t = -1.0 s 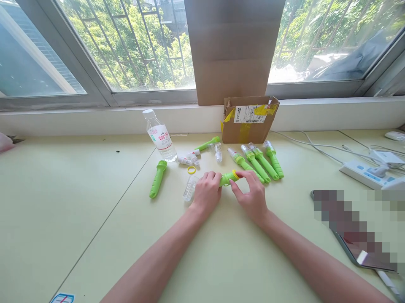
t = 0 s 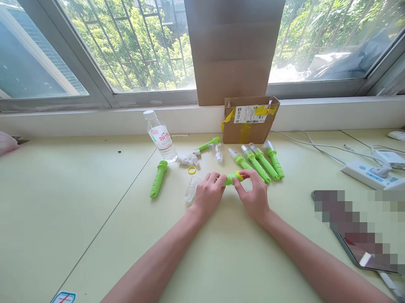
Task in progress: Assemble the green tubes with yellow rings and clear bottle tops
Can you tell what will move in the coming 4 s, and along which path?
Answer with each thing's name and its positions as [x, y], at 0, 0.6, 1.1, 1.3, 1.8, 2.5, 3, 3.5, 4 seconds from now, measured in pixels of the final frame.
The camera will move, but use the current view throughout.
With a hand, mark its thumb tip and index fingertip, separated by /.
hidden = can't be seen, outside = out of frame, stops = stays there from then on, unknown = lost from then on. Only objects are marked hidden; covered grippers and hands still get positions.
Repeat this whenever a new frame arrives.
right hand: [235, 180]/[239, 176] [237, 179]/[240, 180] [238, 181]/[240, 181] [238, 180]/[242, 175] [242, 177]/[238, 167] [234, 181]/[235, 164] stops

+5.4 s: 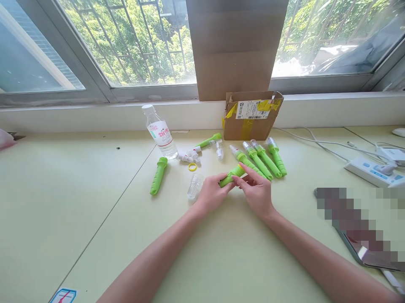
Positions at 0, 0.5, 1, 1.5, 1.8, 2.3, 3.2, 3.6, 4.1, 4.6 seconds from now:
left hand: [237, 181]/[236, 187] [238, 181]/[237, 187] [239, 180]/[236, 184] [238, 180]/[236, 184] [238, 179]/[237, 185] [238, 182]/[236, 179] [232, 180]/[232, 174] [233, 183]/[227, 176] [235, 182]/[226, 180] [237, 183]/[227, 181]
right hand: [235, 178]/[238, 164] [235, 178]/[241, 166] [235, 178]/[239, 165] [237, 178]/[240, 164] [236, 177]/[239, 164] [246, 172]/[247, 172] [247, 173]/[241, 168] stops

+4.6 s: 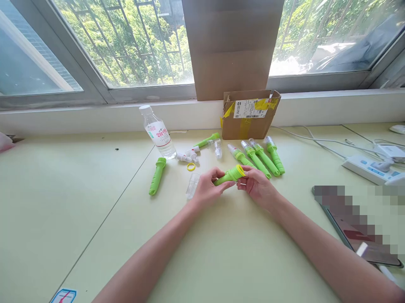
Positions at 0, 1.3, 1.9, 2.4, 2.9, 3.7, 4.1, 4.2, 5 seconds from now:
clear bottle top: [192, 186] [185, 186] [163, 192] stops
left hand: [235, 183]/[225, 181] [234, 182]/[228, 180] [232, 181]/[227, 184] [229, 178]/[228, 188] [229, 177]/[225, 194] [233, 180]/[227, 180] [231, 178]/[227, 183] [231, 178]/[227, 184] [230, 177]/[226, 191]

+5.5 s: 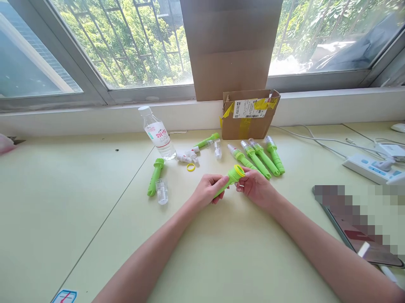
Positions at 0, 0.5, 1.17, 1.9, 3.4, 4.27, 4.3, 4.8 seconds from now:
left hand: [229, 178]/[227, 192] [228, 178]/[227, 193] [232, 179]/[232, 179] [229, 179]/[228, 192] [231, 181]/[223, 191] [230, 178]/[232, 191] [231, 180]/[232, 189] [231, 181]/[231, 179]

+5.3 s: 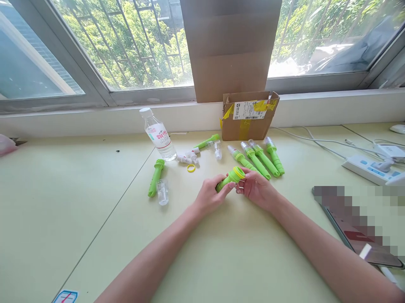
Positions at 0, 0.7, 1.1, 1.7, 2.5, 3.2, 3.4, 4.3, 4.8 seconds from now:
left hand: [233, 183]/[229, 189] [229, 180]/[230, 194] [228, 177]/[230, 196] [233, 180]/[229, 190] [237, 186]/[234, 193] [236, 185]/[229, 185] [233, 181]/[231, 178] [231, 180]/[226, 190] [237, 185]/[232, 186]

